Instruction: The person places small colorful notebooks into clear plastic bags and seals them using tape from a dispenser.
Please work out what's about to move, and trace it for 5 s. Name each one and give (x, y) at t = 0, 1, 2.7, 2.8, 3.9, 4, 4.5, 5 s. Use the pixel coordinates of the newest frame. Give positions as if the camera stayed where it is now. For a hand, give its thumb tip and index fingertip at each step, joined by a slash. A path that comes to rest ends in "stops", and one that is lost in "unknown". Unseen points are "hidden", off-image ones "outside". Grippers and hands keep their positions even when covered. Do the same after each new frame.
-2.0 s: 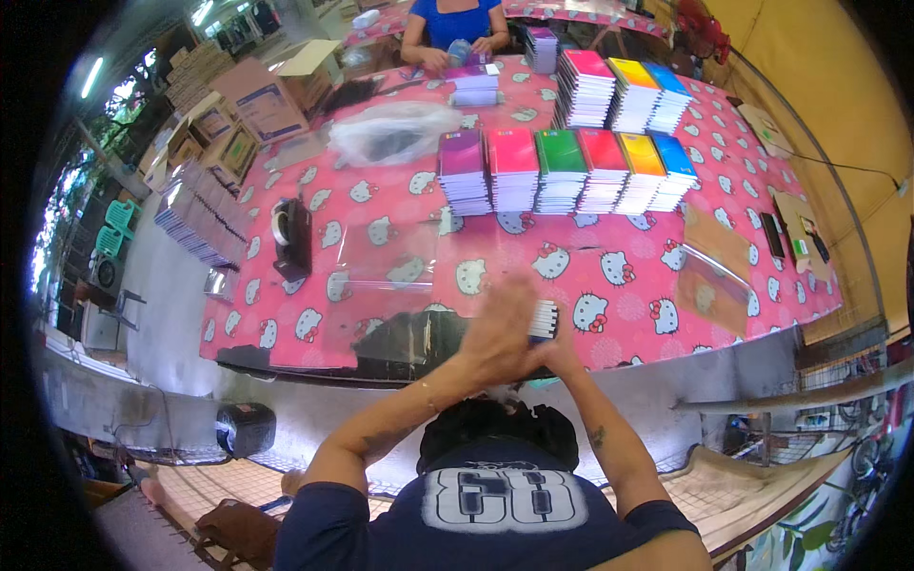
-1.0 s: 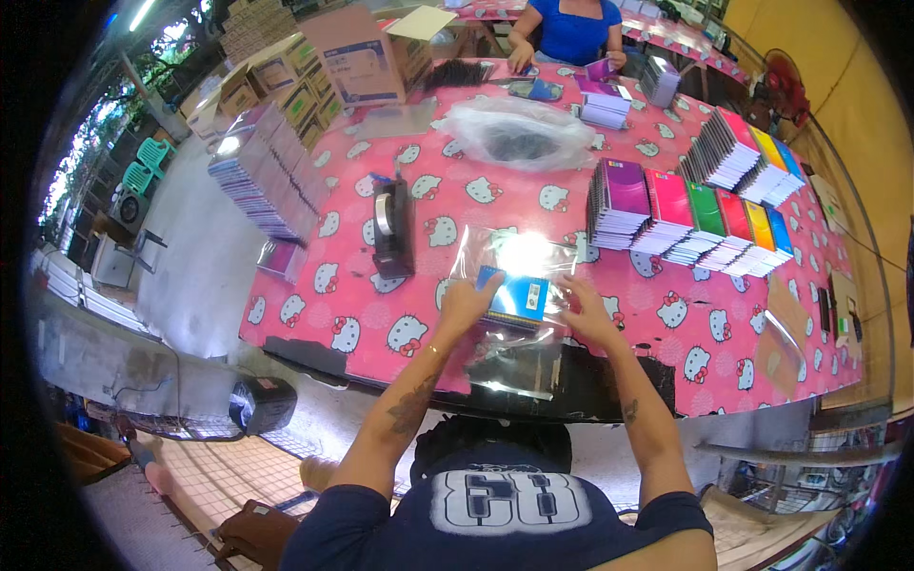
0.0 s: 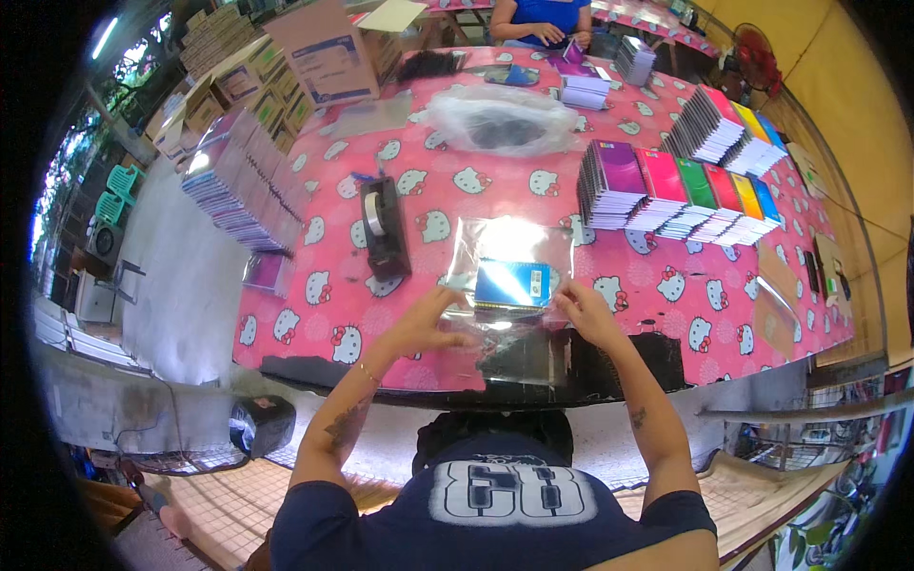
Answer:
stack of small spiral notebooks: (513, 285) (512, 287) (513, 286) (517, 285) (503, 286) (510, 277) (525, 298) (531, 291)
clear plastic wrapper: (510, 285) (517, 268) (504, 281) (508, 280) (518, 286) (524, 279) (535, 293) (523, 286)
left hand: (463, 318)/(461, 306) (511, 238)/(510, 228) (382, 255)/(384, 257) (381, 256)/(384, 258) (525, 312)/(514, 297) (524, 307)/(526, 289) (381, 257)/(371, 249) (377, 275)/(373, 272)
right hand: (557, 300)/(560, 301) (492, 331)/(499, 300) (526, 317)/(522, 291) (527, 316)/(523, 291) (516, 277)/(515, 258) (526, 245)/(521, 245) (553, 290)/(550, 263) (515, 296)/(513, 270)

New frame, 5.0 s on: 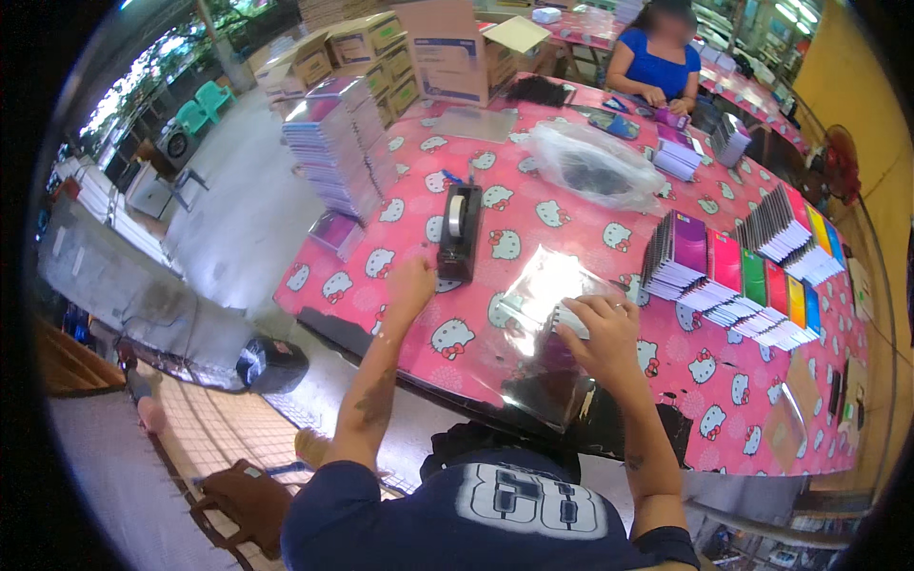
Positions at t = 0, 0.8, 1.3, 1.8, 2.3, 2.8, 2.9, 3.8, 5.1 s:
stack of small spiral notebooks: (571, 331) (560, 332) (566, 330) (562, 338) (565, 330) (568, 334) (568, 333) (558, 331) (570, 358)
clear plastic wrapper: (568, 324) (562, 323) (567, 321) (564, 330) (567, 321) (568, 328) (568, 327) (559, 327) (564, 349)
left hand: (432, 273)/(428, 269) (576, 316)/(584, 307) (560, 314)/(567, 292) (561, 324)/(562, 307) (550, 291)/(536, 275) (439, 265)/(438, 263) (438, 270)/(440, 269) (559, 302)/(560, 303) (438, 249)/(437, 251)
right hand: (556, 331)/(562, 307) (571, 363)/(571, 333) (585, 301)/(575, 280) (576, 331)/(575, 314) (576, 318)/(587, 288) (582, 320)/(596, 292) (584, 320)/(599, 293) (575, 324)/(590, 299) (554, 355)/(562, 341)

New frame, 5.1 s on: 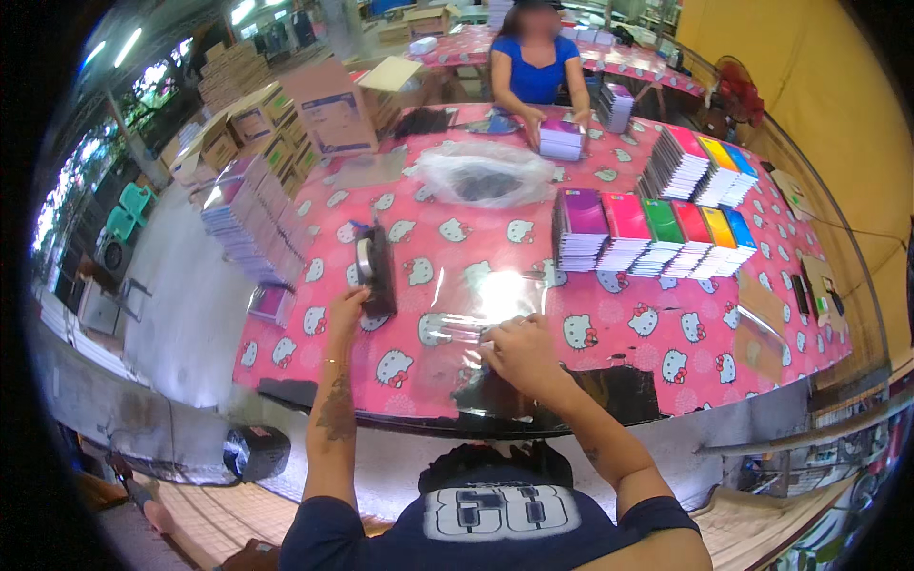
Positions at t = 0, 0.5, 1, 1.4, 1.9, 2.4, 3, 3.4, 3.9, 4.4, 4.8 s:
stack of small spiral notebooks: (503, 350) (475, 357) (500, 350) (495, 358) (506, 353) stops
clear plastic wrapper: (494, 343) (467, 349) (497, 343) (495, 352) (505, 349) (509, 336) (503, 340) (506, 340) (505, 338) (507, 340) (508, 346)
left hand: (367, 288)/(368, 291) (445, 321)/(447, 312) (500, 331)/(505, 324) (512, 321)/(501, 276) (495, 349)/(496, 315) (509, 337)/(501, 324) (368, 293)/(365, 293) (366, 293)/(362, 296) (358, 310)/(352, 312) (496, 331)/(489, 318) (506, 371)/(486, 341)
right hand: (486, 351)/(490, 337) (478, 350)/(486, 329) (524, 371)/(533, 338) (515, 377)/(507, 346) (513, 343)/(504, 319) (512, 340)/(515, 311) (516, 335)/(520, 312) (520, 335)/(525, 313) (517, 336)/(520, 314) (516, 337)/(521, 309) (550, 321)/(536, 314)

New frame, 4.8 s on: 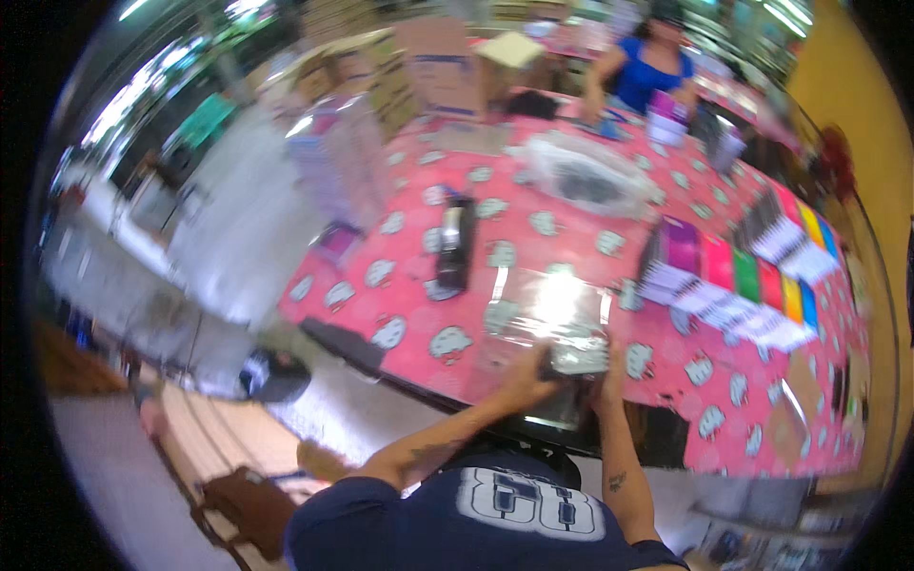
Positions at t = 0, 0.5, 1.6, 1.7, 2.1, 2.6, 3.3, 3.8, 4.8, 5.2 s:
stack of small spiral notebooks: (577, 358) (323, 236) (334, 228) stops
clear plastic wrapper: (577, 357) (323, 236) (334, 228) stops
blue spiral notebook: (807, 303) (807, 303) (807, 303) (807, 303) (806, 375) (825, 416) (825, 416) hidden hidden hidden
yellow spiral notebook: (790, 295) (790, 295) (790, 295) (790, 295) (810, 327) (730, 400) hidden hidden hidden hidden
red spiral notebook: (768, 284) (768, 284) (768, 284) (768, 284) (768, 284) (775, 286) (742, 401) hidden hidden hidden
pink spiral notebook: (717, 261) (717, 261) (717, 261) (717, 261) (717, 261) (722, 261) (719, 402) hidden hidden hidden
green spiral notebook: (745, 274) (745, 274) (745, 274) (745, 274) (745, 274) (745, 274) (735, 275) (683, 415) (670, 414) (670, 414)
yellow spiral notebook: hidden hidden hidden hidden hidden (802, 305) (799, 305) (705, 414) (696, 424) (696, 424)
red spiral notebook: hidden hidden hidden hidden hidden hidden (813, 303) (813, 303) (813, 303) (786, 399)
pink spiral notebook: hidden hidden hidden hidden hidden hidden (783, 284) (783, 284) (783, 284) (774, 411)
purple spiral notebook: (680, 246) (680, 246) (680, 246) (680, 246) (680, 246) (680, 246) (680, 246) (680, 246) (676, 244) (720, 240)
left hand: (562, 379)/(552, 343) (314, 234)/(312, 245) (726, 333)/(741, 296) (776, 349)/(792, 322) (804, 333)/(814, 324) (735, 304)/(741, 284) (746, 321)/(746, 307) (745, 377)/(727, 372) (666, 240)/(642, 227) (707, 260)/(693, 247)
right hand: (619, 343)/(605, 331) (632, 357)/(628, 351) (780, 353)/(801, 333) (797, 346)/(813, 322) (794, 397)/(800, 386) (772, 321)/(776, 307) (781, 323)/(789, 307) (732, 396)/(728, 389) (742, 404)/(746, 392) (732, 409)/(733, 396)

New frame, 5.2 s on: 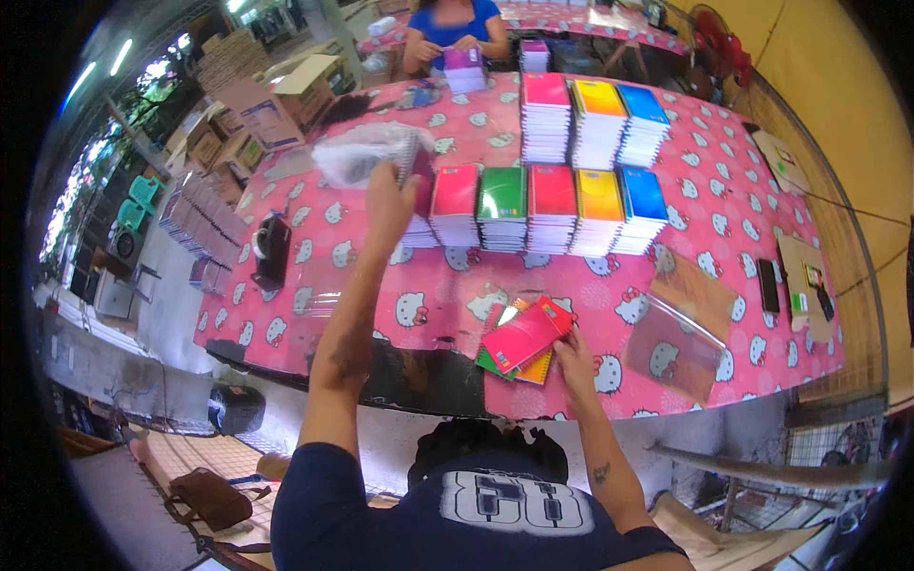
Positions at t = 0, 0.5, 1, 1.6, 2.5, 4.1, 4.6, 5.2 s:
green spiral notebook: (494, 357) (494, 361) (452, 412) hidden hidden hidden hidden hidden
red spiral notebook: (547, 320) (529, 308) hidden hidden hidden hidden hidden hidden
purple spiral notebook: (414, 168) (516, 334) (441, 371) (435, 368) (418, 370) hidden hidden hidden
left hand: (418, 193)/(401, 187) (502, 333)/(494, 304) (421, 391)/(424, 369) (437, 389)/(434, 335) (415, 382)/(402, 346) (310, 305)/(318, 296) (305, 364)/(305, 355) (307, 369)/(309, 360)
right hand: (557, 340)/(566, 323) (545, 317)/(544, 313) (456, 357)/(457, 351) (423, 382)/(464, 344) (412, 377)/(428, 338) (344, 310)/(357, 301) (353, 363)/(356, 357) (356, 364)/(354, 359)

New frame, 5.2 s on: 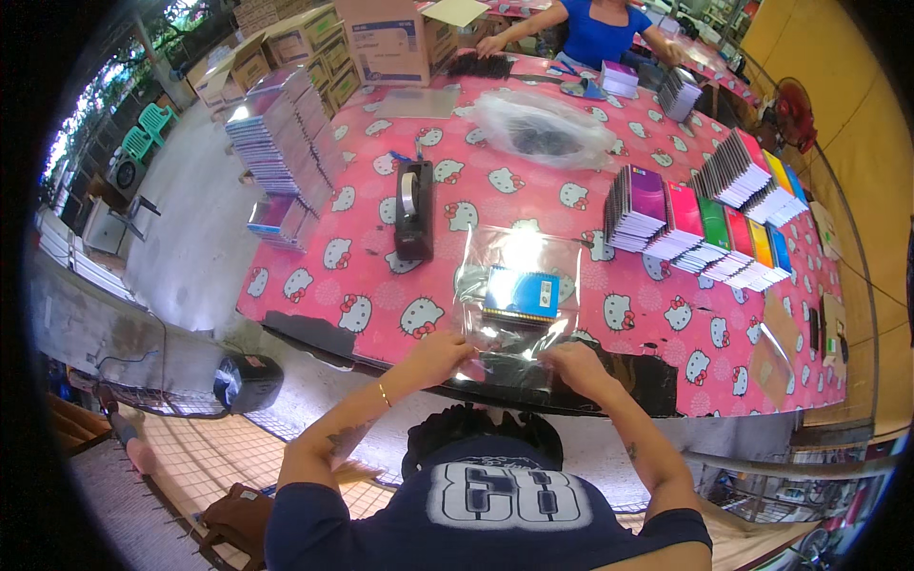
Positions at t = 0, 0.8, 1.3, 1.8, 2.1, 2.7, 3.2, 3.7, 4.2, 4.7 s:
clear plastic wrapper: (518, 300) (519, 286) stops
left hand: (466, 366)/(470, 355) (465, 310)/(463, 304) (466, 297)/(467, 303) (469, 291)/(474, 300) (457, 292)/(465, 296) (516, 247)/(512, 243) (507, 249)/(505, 242) (507, 259)/(510, 253) (515, 306)/(517, 296) (505, 311)/(511, 292)
right hand: (548, 364)/(544, 358) (563, 318)/(564, 307) (563, 309)/(563, 298) (565, 293)/(559, 291) (495, 341)/(505, 313) (491, 337)/(499, 307) (489, 337)/(496, 304) (488, 334)/(493, 302) (492, 339)/(498, 307) (534, 314)/(528, 294)

